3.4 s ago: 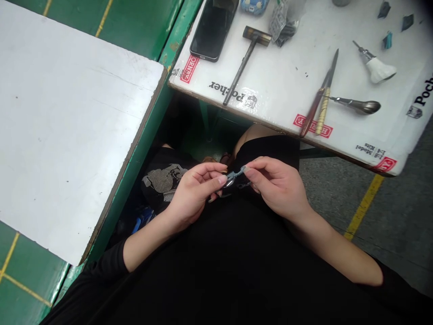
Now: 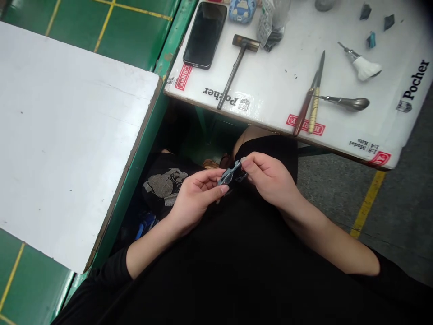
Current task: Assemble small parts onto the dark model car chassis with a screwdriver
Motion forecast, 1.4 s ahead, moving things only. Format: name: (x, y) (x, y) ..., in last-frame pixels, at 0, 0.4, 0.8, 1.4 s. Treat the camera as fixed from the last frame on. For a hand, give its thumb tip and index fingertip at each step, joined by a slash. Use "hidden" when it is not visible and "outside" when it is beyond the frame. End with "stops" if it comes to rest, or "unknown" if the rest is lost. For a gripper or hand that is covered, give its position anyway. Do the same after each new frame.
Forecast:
left hand: (234, 190)/(229, 174) (226, 174)/(221, 170) (228, 177)/(223, 171) (232, 186)/(226, 170)

